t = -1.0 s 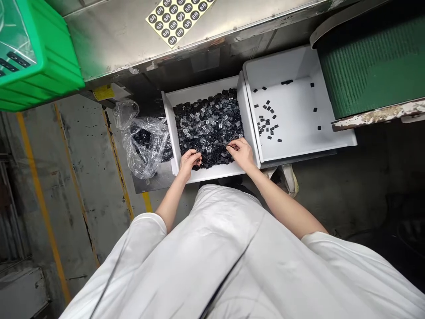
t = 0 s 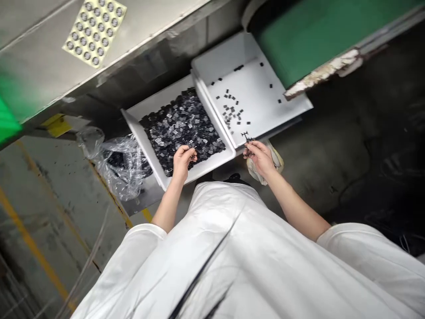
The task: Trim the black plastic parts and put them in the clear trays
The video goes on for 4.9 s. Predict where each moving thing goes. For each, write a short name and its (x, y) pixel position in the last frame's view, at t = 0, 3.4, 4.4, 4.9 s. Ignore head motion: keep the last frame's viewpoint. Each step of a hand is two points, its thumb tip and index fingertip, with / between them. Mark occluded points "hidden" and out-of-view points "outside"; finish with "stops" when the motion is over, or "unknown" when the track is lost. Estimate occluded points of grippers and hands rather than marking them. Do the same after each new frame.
tan paper sack: (267, 165) (297, 189) (245, 187) (247, 188)
left hand: (195, 150)/(190, 151) (314, 195)/(301, 198) (250, 213)/(246, 222) (257, 208)/(252, 208)
right hand: (247, 146)/(247, 146) outside unknown

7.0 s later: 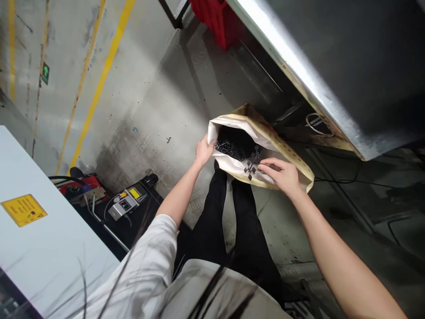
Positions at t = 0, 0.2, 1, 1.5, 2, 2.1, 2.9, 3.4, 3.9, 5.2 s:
tan paper sack: (256, 149) (267, 151) (260, 178) (261, 147) (264, 144) (264, 144) (242, 156) (250, 122) (230, 131) (230, 133)
black plastic sprue with square parts: (253, 164) (268, 170) (308, 213) (305, 212) (288, 214) (287, 215) (279, 211) (265, 206) (266, 206) (240, 168)
left hand: (212, 143)/(213, 138) (217, 157)/(220, 158) (225, 163)/(233, 164) (223, 150)/(227, 140) (240, 142)/(239, 130) (244, 139)/(244, 121) (214, 127)/(211, 129) (226, 122)/(222, 116) (193, 152)/(196, 147) (193, 161)/(195, 153)
right hand: (258, 165)/(259, 165) (275, 173)/(273, 173) (311, 219)/(309, 216) (312, 216)/(309, 214) (295, 218)/(292, 215) (294, 220)/(290, 217) (283, 218)/(281, 217) (269, 212)/(267, 211) (271, 212)/(267, 211) (246, 168)/(243, 170)

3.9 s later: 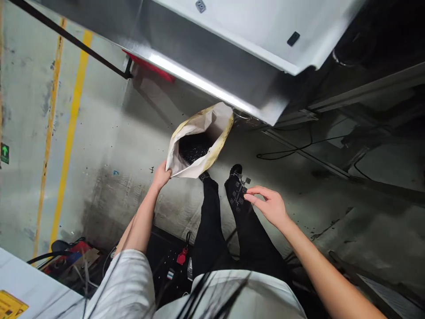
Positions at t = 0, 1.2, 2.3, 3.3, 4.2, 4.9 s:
tan paper sack: (199, 142) (200, 144) (220, 144) (214, 145) stops
black plastic sprue with square parts: (240, 191) (215, 169) (240, 157) hidden hidden hidden
left hand: (171, 171)/(173, 165) (174, 179)/(173, 172) (206, 158)/(204, 148) unknown
right hand: (244, 193)/(243, 194) (221, 167)/(219, 169) (245, 156)/(244, 159) unknown

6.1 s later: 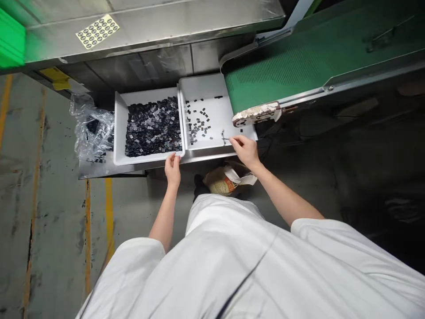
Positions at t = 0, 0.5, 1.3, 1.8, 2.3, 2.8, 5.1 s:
tan paper sack: (227, 180) (234, 183) (234, 180) (233, 181) (227, 172) (230, 175) (239, 172)
left hand: (177, 156)/(176, 153) (227, 213)/(221, 209) (240, 165)/(232, 167) (230, 178)/(225, 175) (228, 182)/(221, 175) (235, 182)/(225, 175) (241, 210)/(242, 211)
right hand: (231, 140)/(229, 143) (257, 179)/(255, 178) (266, 172)/(265, 173) (250, 168)/(250, 170) (251, 163)/(250, 163) (259, 164)/(257, 162) (267, 170)/(268, 172)

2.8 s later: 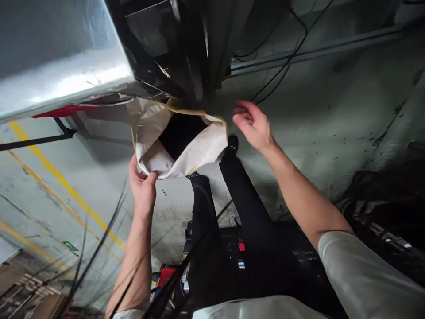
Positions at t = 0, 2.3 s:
left hand: (158, 172)/(140, 152) (193, 199)/(198, 197)
right hand: (231, 117)/(231, 108) (249, 134)/(251, 136)

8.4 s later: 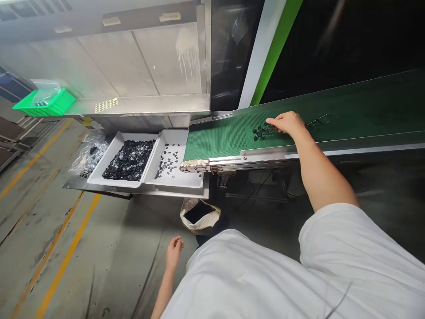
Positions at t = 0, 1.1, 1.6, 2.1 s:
black plastic sprue with square parts: (264, 131) (211, 168) (188, 199) (182, 220)
right hand: (266, 123)/(272, 127) (226, 179)/(227, 177) (203, 212)/(200, 215) (220, 221)/(211, 218)

